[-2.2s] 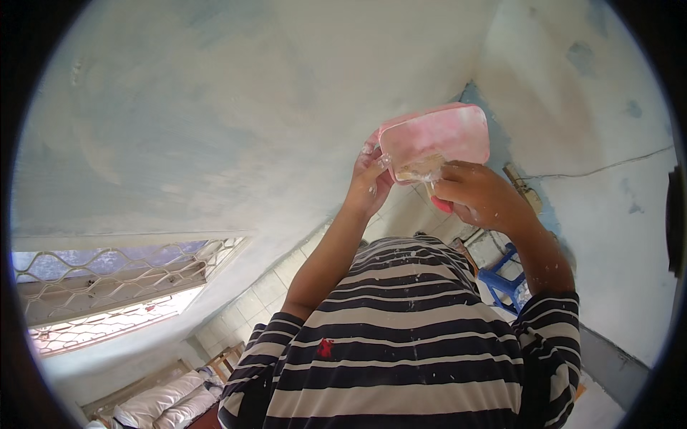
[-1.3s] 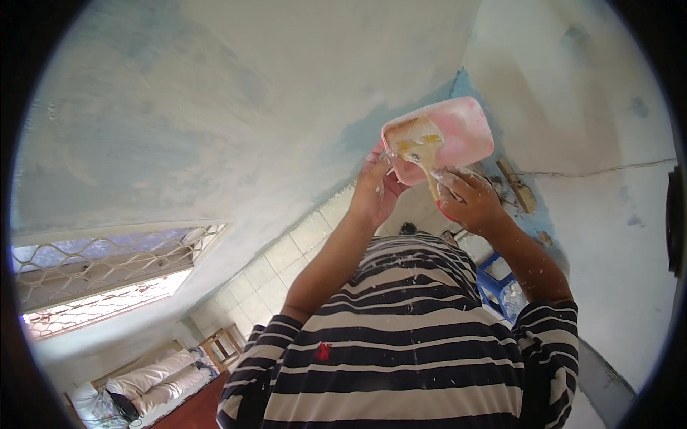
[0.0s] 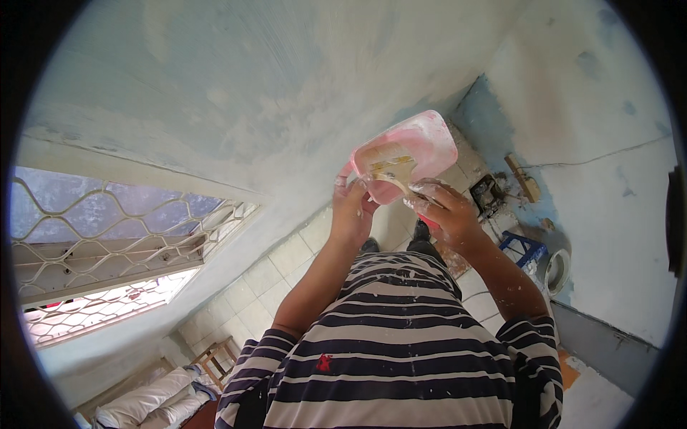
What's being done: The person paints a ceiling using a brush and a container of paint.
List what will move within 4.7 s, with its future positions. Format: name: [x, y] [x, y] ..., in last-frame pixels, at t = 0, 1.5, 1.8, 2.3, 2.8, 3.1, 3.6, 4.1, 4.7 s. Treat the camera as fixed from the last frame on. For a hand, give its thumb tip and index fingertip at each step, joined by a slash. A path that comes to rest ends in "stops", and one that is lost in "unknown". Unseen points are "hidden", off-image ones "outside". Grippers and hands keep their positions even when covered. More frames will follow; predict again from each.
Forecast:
pink plastic paint container: [405, 156] [403, 178] [405, 176] [446, 139] [465, 142] [450, 142] [425, 175] [403, 180] [397, 189]
wooden paintbrush with red tip: [399, 178] [400, 183] [402, 174] [450, 138] [471, 136] [474, 137] [515, 56] hidden [467, 50]
left hand: [364, 175]/[362, 161] [344, 155]/[360, 151] [356, 147]/[372, 150] [397, 113]/[410, 121] [423, 120]/[429, 125] [407, 133]/[413, 131] [386, 184]/[401, 178] [367, 188]/[379, 184] [362, 185]/[372, 186]
right hand: [425, 210]/[414, 197] [444, 210]/[431, 204] [442, 202]/[431, 200] [484, 168]/[477, 160] [505, 154]/[502, 150] [507, 151]/[504, 148] [535, 85]/[540, 78] unknown

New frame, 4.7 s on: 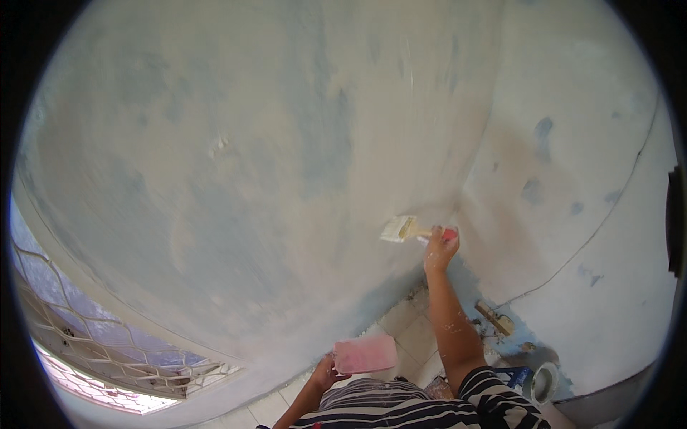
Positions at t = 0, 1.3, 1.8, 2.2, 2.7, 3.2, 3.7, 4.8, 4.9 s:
pink plastic paint container: [365, 354] [380, 344] [371, 344] [357, 360] [344, 369] [314, 384] [311, 381] [306, 392] [308, 390]
wooden paintbrush with red tip: [414, 230] [426, 118] [394, 252] [412, 188] [385, 286] [408, 207] [379, 299] [377, 300] [382, 283]
left hand: [333, 353]/[343, 352] [351, 348]/[356, 345] [342, 356]/[354, 350] [333, 378]/[345, 369] [319, 388]/[331, 380] [285, 392]/[297, 389] [281, 388]/[295, 384] [277, 398]/[287, 395] [280, 399]/[292, 394]
right hand: [437, 225]/[439, 227] [448, 121]/[453, 123] [410, 255]/[415, 258] [438, 202]/[442, 203] [394, 285]/[397, 285] [433, 220]/[436, 220] [388, 293]/[390, 293] [387, 301]/[391, 302] [394, 286]/[397, 286]

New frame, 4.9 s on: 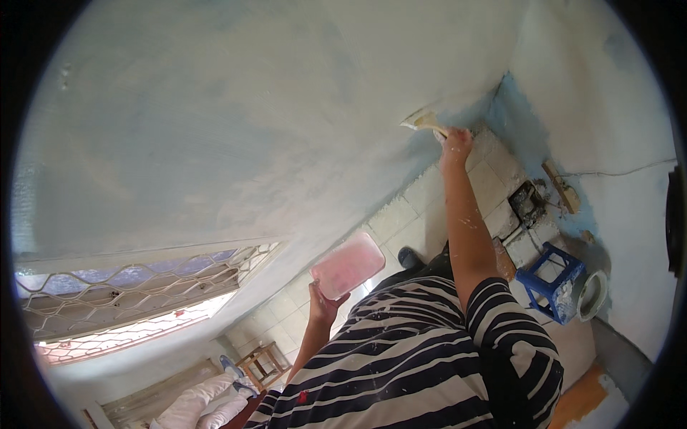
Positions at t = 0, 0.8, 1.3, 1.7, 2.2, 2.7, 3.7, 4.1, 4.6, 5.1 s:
pink plastic paint container: [348, 265] [393, 215] [477, 124] [518, 109] [514, 110] [450, 136] [427, 147] [459, 127] [496, 124] [504, 128]
wooden paintbrush with red tip: [430, 123] [496, 97] [578, 126] [565, 117] [542, 119] [464, 162] [476, 136] [478, 148] [544, 113] [530, 167]
left hand: [316, 280]/[331, 271] [349, 229]/[371, 213] [447, 151]/[430, 130] [497, 139]/[468, 112] [500, 147]/[457, 120] [433, 190]/[389, 159] [393, 185]/[370, 154] [437, 159]/[409, 137] [484, 151]/[448, 134] [486, 168]/[455, 148]
right hand: [446, 128]/[451, 128] [541, 109]/[532, 103] [609, 159]/[613, 154] [585, 116]/[582, 105] [559, 117]/[556, 106] [489, 157]/[484, 142] [496, 150]/[500, 140] [495, 161]/[495, 149] [552, 124]/[555, 118] [539, 183]/[540, 176]

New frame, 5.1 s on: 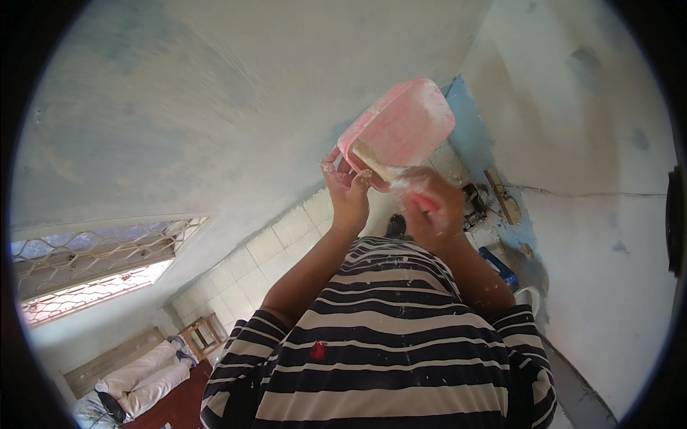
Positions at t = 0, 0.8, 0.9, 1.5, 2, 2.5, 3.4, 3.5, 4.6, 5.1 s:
pink plastic paint container: [396, 131] [285, 202] [275, 212] [264, 221] [289, 214] [284, 202] [302, 189] [305, 188] [278, 187] [289, 180]
wooden paintbrush with red tip: [389, 175] [261, 251] [253, 258] [318, 210] [352, 91] hidden [385, 31] [384, 55] [384, 81] [384, 111]
left hand: [362, 169]/[341, 147] [259, 241]/[244, 210] [251, 249]/[239, 219] [252, 255]/[246, 237] [273, 241]/[269, 225] [272, 231]/[266, 217] [281, 218]/[285, 204] [284, 217]/[289, 203] [258, 207]/[260, 190] [267, 198]/[270, 179]
right hand: [400, 192]/[399, 185] [280, 261]/[278, 255] [272, 265]/[269, 260] [363, 220]/[358, 211] [381, 108]/[390, 108] unknown

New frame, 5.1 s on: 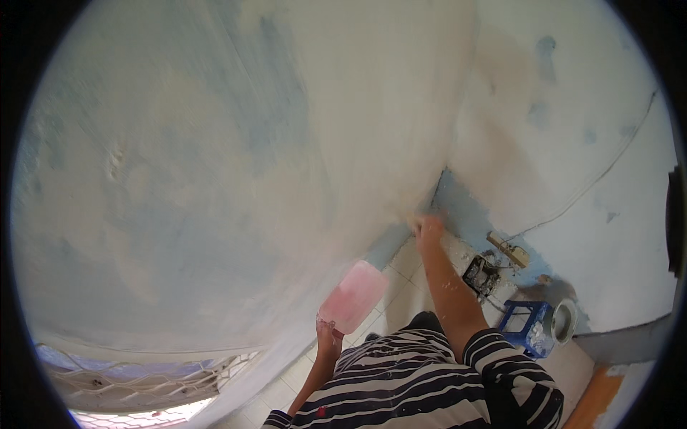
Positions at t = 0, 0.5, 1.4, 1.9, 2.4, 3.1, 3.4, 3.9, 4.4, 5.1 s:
pink plastic paint container: [353, 297] [376, 278] [390, 284] [396, 274] [398, 303] [416, 304] [414, 305] [409, 315] [400, 315] [414, 262]
wooden paintbrush with red tip: [408, 219] [442, 119] [445, 146] [472, 228] [399, 330] [416, 346] [415, 353] [409, 363] [432, 333] [441, 290]
left hand: [336, 318]/[332, 301] [357, 307]/[356, 288] [385, 315]/[377, 302] [384, 307]/[366, 289] [372, 339]/[354, 303] [387, 342]/[364, 302] [383, 343]/[360, 304] [380, 354]/[354, 314] [373, 348]/[350, 314] [399, 301]/[367, 275]
right hand: [423, 222]/[428, 220] [461, 137]/[460, 132] [473, 151]/[463, 149] [502, 232]/[498, 224] [412, 331]/[413, 322] [427, 351]/[430, 347] [423, 360]/[427, 357] [417, 369]/[419, 366] [441, 344]/[439, 340] [456, 292]/[459, 287]

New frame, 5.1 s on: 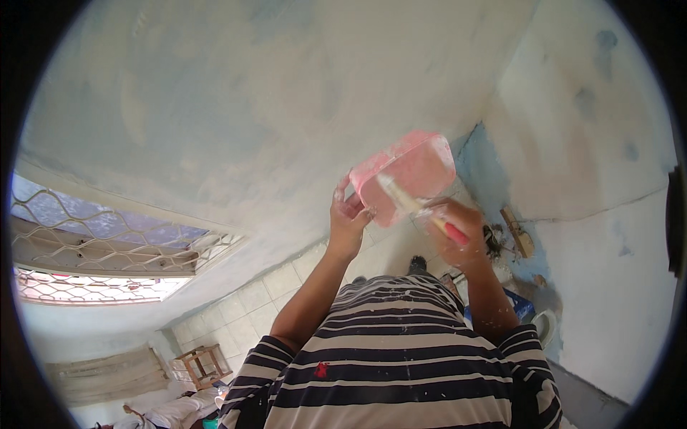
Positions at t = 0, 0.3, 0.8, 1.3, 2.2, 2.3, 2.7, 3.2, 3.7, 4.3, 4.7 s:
pink plastic paint container: [403, 177] [420, 169] [416, 157] [362, 168] [271, 188] [270, 189] [292, 182] [397, 141] [450, 139] [476, 134] [475, 141]
wooden paintbrush with red tip: [415, 208] [469, 152] [456, 150] [411, 147] [289, 208] [286, 221] [315, 199] [434, 149] [484, 147] [486, 140] [506, 129]
left hand: [374, 210]/[353, 177] [402, 203]/[372, 172] [409, 197]/[365, 175] [349, 211]/[310, 185] [276, 236]/[238, 214] [274, 238]/[237, 217] [300, 232]/[255, 212] [393, 186]/[343, 163] [440, 173]/[406, 158] [460, 162]/[434, 145] [462, 166]/[435, 149]
right hand: [431, 217]/[435, 211] [473, 169]/[474, 162] [459, 161]/[459, 153] [418, 164]/[415, 155] [302, 206]/[304, 206] [302, 216]/[303, 216] [327, 195]/[328, 192] [449, 149]/[452, 151] [494, 144]/[495, 147] [496, 144]/[502, 145] [517, 129]/[525, 132]

